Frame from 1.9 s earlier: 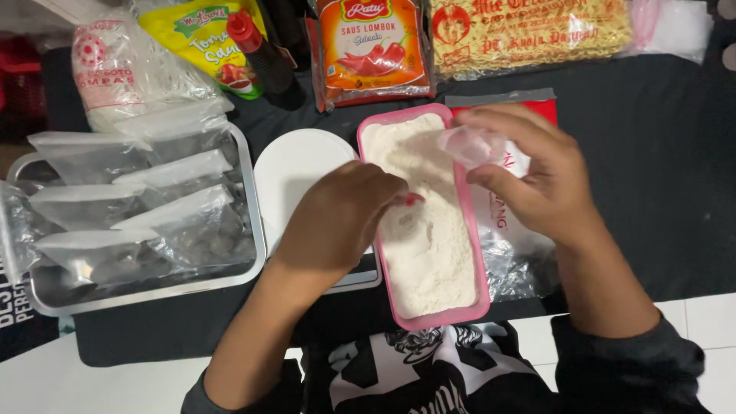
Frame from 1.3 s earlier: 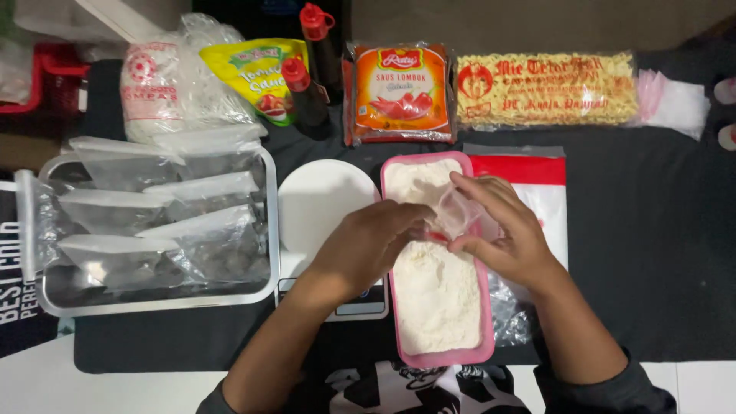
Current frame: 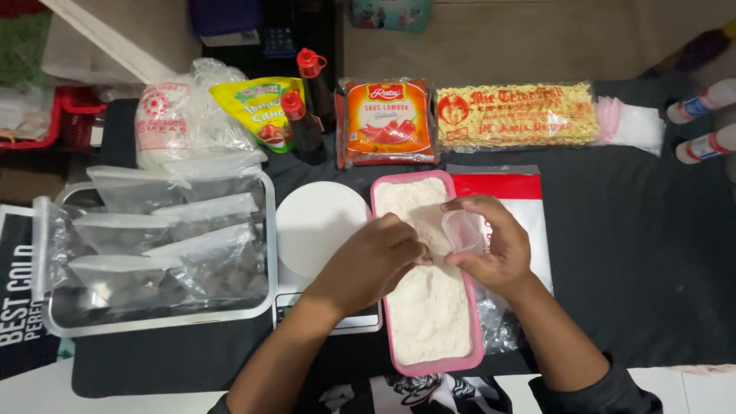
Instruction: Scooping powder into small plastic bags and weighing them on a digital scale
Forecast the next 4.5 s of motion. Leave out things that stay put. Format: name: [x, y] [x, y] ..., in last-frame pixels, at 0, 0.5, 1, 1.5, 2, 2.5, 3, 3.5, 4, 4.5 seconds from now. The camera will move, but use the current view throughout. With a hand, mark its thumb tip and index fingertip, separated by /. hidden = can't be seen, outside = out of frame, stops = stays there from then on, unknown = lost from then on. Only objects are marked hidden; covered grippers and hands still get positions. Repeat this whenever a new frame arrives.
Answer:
small red plastic spoon: [421, 261] [406, 231] [413, 243] [401, 243] [372, 216] [432, 225] [416, 216] [404, 218] [387, 213] [400, 216]
small clear plastic zip bag: [462, 232] [467, 230] [467, 225] [459, 231] [449, 231] [448, 231] [462, 223] [447, 226] [447, 232] [442, 228]
left hand: [425, 258]/[421, 257] [405, 230]/[392, 229] [410, 243]/[398, 246] [393, 230]/[386, 237] [357, 201]/[347, 224] [426, 218]/[416, 225] [388, 229]/[392, 219] [399, 219]/[385, 223] [373, 206]/[368, 216] [381, 204]/[376, 218]
right hand: [442, 256]/[463, 201] [443, 254]/[467, 200] [461, 250]/[477, 200] [444, 258]/[459, 201] [429, 254]/[447, 202] [426, 252]/[444, 202] [459, 246]/[460, 196] [436, 255]/[450, 193] [430, 261]/[443, 203] [427, 257]/[441, 200]

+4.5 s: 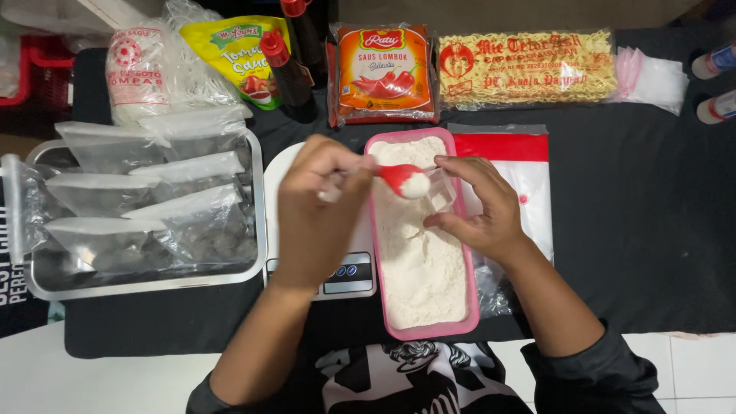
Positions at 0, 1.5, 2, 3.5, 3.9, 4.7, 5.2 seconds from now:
small red plastic spoon: [394, 176] [402, 211] [403, 208] hidden [396, 212] stops
small clear plastic zip bag: [439, 191] [481, 189] [438, 194] [435, 204] [453, 187] [456, 187] [477, 173]
left hand: [373, 162]/[368, 178] [393, 209]/[389, 208] [393, 208]/[388, 211] [405, 218]/[425, 215] [401, 197]/[376, 201] [395, 210]/[387, 199] [385, 209]/[374, 212]
right hand: [423, 223]/[440, 161] [503, 204]/[464, 153] [429, 212]/[448, 164] [422, 227]/[425, 179] [459, 195]/[455, 165] [460, 194]/[457, 158] [505, 173]/[475, 126]

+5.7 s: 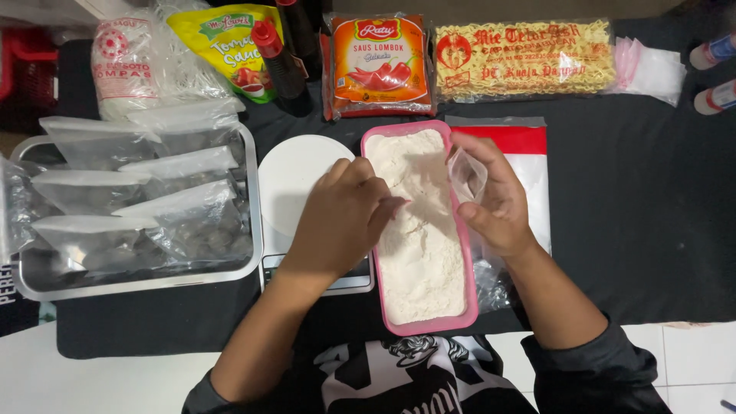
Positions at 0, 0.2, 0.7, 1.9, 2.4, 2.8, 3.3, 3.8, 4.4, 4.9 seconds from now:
small red plastic spoon: [403, 201] [396, 199] [384, 186] [430, 176] [432, 179] [384, 179] [396, 192] [387, 189] [374, 175] [436, 172]
small clear plastic zip bag: [467, 177] [461, 183] [455, 186] [444, 189] [454, 185] [473, 173] [472, 181] [469, 179] [462, 186] [453, 191]
left hand: [401, 197]/[379, 202] [397, 190]/[374, 202] [377, 180]/[365, 193] [412, 165]/[392, 185] [402, 195]/[404, 191] [374, 169]/[362, 176] [390, 190]/[375, 193] [375, 178]/[365, 186] [354, 159]/[341, 182] [420, 155]/[405, 179]
right hand: [462, 212]/[460, 134] [447, 215]/[459, 146] [433, 218]/[456, 154] [423, 214]/[446, 157] [449, 206]/[446, 145] [501, 191]/[473, 122] [480, 212]/[471, 136] [467, 216]/[464, 138] [447, 220]/[464, 148] [432, 216]/[457, 153]

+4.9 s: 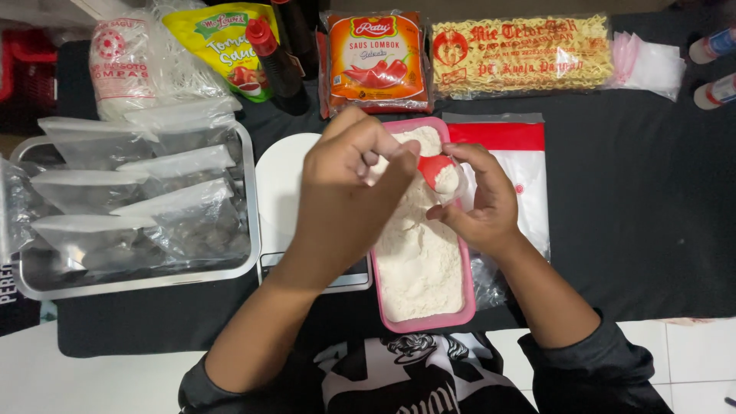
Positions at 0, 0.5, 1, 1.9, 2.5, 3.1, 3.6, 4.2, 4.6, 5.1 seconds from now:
small red plastic spoon: [429, 168] [442, 160] [408, 149] [394, 180] [403, 190] [398, 189] [382, 182] [433, 174] [444, 194] [432, 170]
small clear plastic zip bag: [449, 187] [467, 175] [466, 175] [470, 178] [464, 176] [461, 176] [458, 180] [444, 188] stops
left hand: [413, 151]/[398, 175] [436, 166]/[442, 171] [371, 157]/[383, 153] [390, 171]/[375, 176] [402, 183]/[389, 181] [389, 175]/[378, 180] [369, 166]/[358, 180] [419, 156]/[404, 178] [428, 182]/[421, 183] [442, 196]/[428, 190]
right hand: [428, 213]/[453, 150] [462, 204]/[456, 140] [472, 200]/[462, 141] [477, 213]/[470, 139] [461, 208]/[463, 139] [455, 215]/[461, 141] [446, 218]/[458, 143] [423, 219]/[450, 152] [420, 219]/[443, 156] [422, 216]/[439, 159]

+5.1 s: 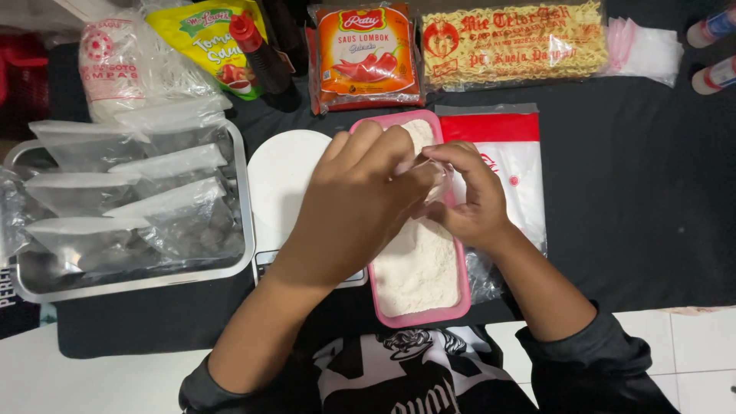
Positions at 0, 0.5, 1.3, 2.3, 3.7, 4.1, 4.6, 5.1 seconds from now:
small red plastic spoon: [421, 164] [398, 165] [362, 166] [365, 159] [349, 148] [392, 152] [426, 165] hidden
small clear plastic zip bag: [438, 182] [435, 184] [451, 168] [446, 172] [435, 175] [428, 174] [437, 177] [458, 172]
left hand: [432, 190]/[417, 185] [412, 174]/[410, 174] [350, 155]/[352, 162] [348, 153]/[348, 161] [325, 141]/[318, 155] [364, 144]/[357, 154] [411, 159]/[412, 155] [428, 164]/[418, 177]
right hand: [414, 212]/[430, 154] [417, 199]/[425, 150] [471, 179]/[444, 127] [435, 199]/[442, 132] [415, 204]/[429, 139] [405, 207]/[421, 139] [419, 197]/[420, 144] [466, 187]/[434, 140]

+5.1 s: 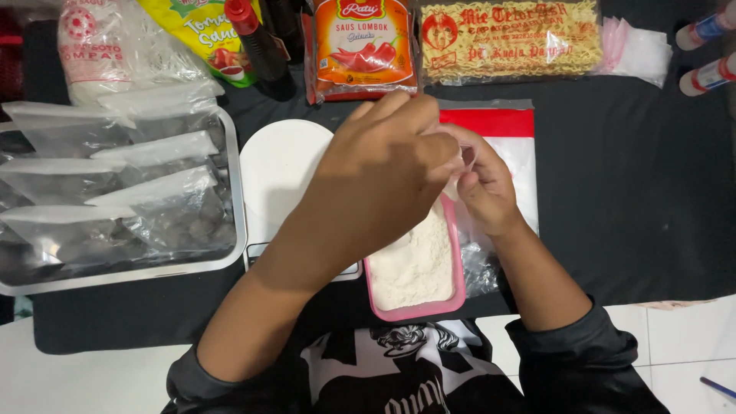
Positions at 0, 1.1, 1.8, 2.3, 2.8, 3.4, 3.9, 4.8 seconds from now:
small red plastic spoon: hidden hidden [412, 136] [371, 172] [363, 167] stops
small clear plastic zip bag: [460, 163] [460, 166] [448, 160] [445, 159] stops
left hand: [433, 153]/[423, 166] [438, 140]/[440, 149] [382, 132]/[383, 133] [359, 169]/[349, 174] [350, 161]/[343, 168] [345, 162]/[342, 168] [340, 164]/[338, 170] [338, 165]/[336, 174]
right hand: [469, 178]/[436, 130] [483, 176]/[440, 121] [452, 185]/[448, 127] [444, 187]/[437, 120] [442, 187]/[439, 120] [440, 185]/[442, 118] stops

